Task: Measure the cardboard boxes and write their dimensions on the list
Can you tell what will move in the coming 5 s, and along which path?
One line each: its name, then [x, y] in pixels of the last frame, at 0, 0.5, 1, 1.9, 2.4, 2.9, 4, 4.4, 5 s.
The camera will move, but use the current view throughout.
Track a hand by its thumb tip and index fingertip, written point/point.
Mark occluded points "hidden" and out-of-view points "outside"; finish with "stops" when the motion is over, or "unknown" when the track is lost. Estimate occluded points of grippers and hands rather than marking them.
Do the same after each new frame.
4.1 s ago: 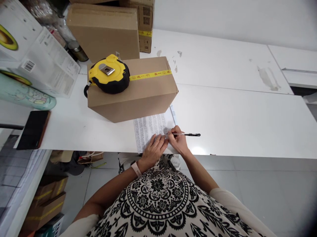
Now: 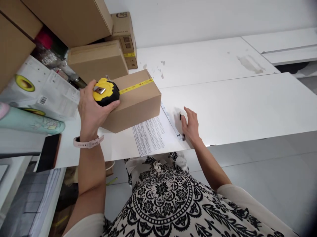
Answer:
cardboard box with yellow tape stripe: [133, 101] [132, 103] [140, 115] [139, 117] [139, 117] [139, 117] [139, 117] [139, 117] [137, 108]
yellow and black tape measure: [105, 92] [105, 99] [83, 141] [98, 106] [95, 105] hidden [73, 127] [72, 127] [57, 143]
left hand: [118, 99]/[97, 80] [116, 109]/[94, 90] [60, 153]/[72, 137] [85, 98]/[97, 99] [84, 96]/[92, 97] unknown
right hand: [184, 116]/[183, 106] [145, 110]/[141, 94] [160, 146]/[157, 140] [177, 96]/[174, 97] [167, 101]/[167, 103] [164, 99]/[158, 98] [160, 103]/[156, 101] [163, 100]/[156, 96] [174, 126]/[171, 104]

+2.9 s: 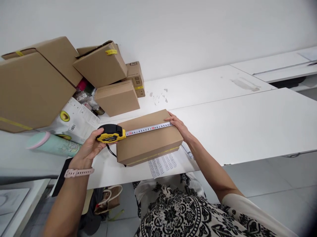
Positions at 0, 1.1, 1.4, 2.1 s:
cardboard box with yellow tape stripe: [150, 138] [150, 138] [150, 138] [147, 130]
yellow and black tape measure: hidden [89, 151] [89, 151] [77, 167]
right hand: [170, 121]/[164, 120] [167, 124]/[163, 123] [169, 122]/[163, 119] [181, 145]/[176, 126]

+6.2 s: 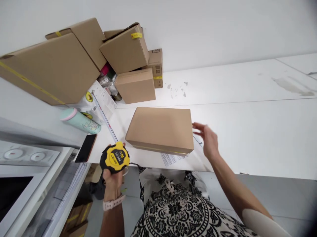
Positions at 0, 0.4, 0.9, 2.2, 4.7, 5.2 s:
cardboard box with yellow tape stripe: [161, 130] [162, 130] [159, 122] [156, 125] [151, 112] [151, 118]
yellow and black tape measure: [115, 158] [101, 145] [141, 173] [195, 209] [106, 147] [123, 146]
left hand: [106, 165]/[110, 148] [80, 154]/[96, 130] [123, 184]/[129, 146] outside/[193, 177] [109, 164]/[104, 131] [127, 152]/[121, 140]
right hand: [206, 123]/[194, 123] [192, 130]/[195, 109] [178, 100]/[178, 89] [158, 104]/[158, 104] [186, 122]/[180, 106] [177, 129]/[176, 118]

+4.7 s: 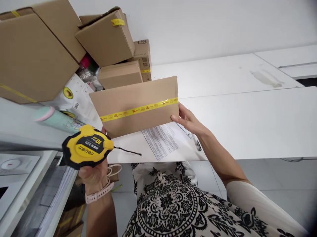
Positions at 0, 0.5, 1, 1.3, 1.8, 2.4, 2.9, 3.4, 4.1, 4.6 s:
cardboard box with yellow tape stripe: [136, 107] [139, 114] [170, 108] stops
yellow and black tape measure: [88, 147] [110, 145] [116, 112] [129, 109] [132, 103] [165, 101] [168, 99] stops
black and clear pen: [196, 142] [196, 142] [196, 142] [196, 142] [196, 131] [216, 158] [293, 183] [225, 142] [216, 129] [212, 130]
paper list sheet: [168, 141] [168, 141] [168, 141] [168, 141] [168, 141] [181, 146] [180, 139] stops
left hand: [91, 165]/[85, 130] [114, 151]/[107, 139] [131, 121]/[102, 99] [139, 117]/[128, 103] [140, 111]/[129, 99] [172, 109]/[165, 96] [198, 167]/[202, 153] [188, 158]/[196, 148] stops
right hand: [172, 116]/[166, 100] [165, 124]/[164, 113] [188, 127]/[195, 121] [191, 132]/[197, 129] [194, 130]/[195, 130] [204, 146]/[207, 152] [274, 173]/[254, 157] [202, 136]/[194, 136] [195, 137]/[200, 141] [194, 139]/[199, 141]

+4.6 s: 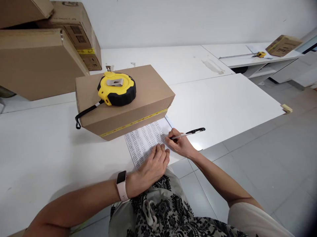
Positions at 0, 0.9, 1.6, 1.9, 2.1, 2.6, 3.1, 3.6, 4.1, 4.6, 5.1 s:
black and clear pen: [186, 134] [187, 134] [187, 133] [186, 133] [187, 133] [187, 133] [189, 132] [189, 131] [188, 131] [195, 135] [176, 131]
left hand: [164, 161]/[167, 149] [164, 162]/[168, 149] [163, 162]/[168, 149] [163, 162]/[167, 149] [164, 161]/[168, 149] [163, 162]/[167, 149] [163, 162]/[168, 149] [163, 162]/[168, 149] [163, 162]/[168, 149] [164, 165]/[169, 151] [130, 104]/[95, 66]
right hand: [164, 139]/[170, 140] [165, 138]/[172, 140] [165, 138]/[172, 140] [165, 138]/[172, 140] [166, 138]/[172, 140] [166, 137]/[173, 139] [167, 137]/[174, 139] [166, 137]/[174, 139] [167, 136]/[173, 138] [177, 125]/[177, 126] [184, 124]/[175, 115]

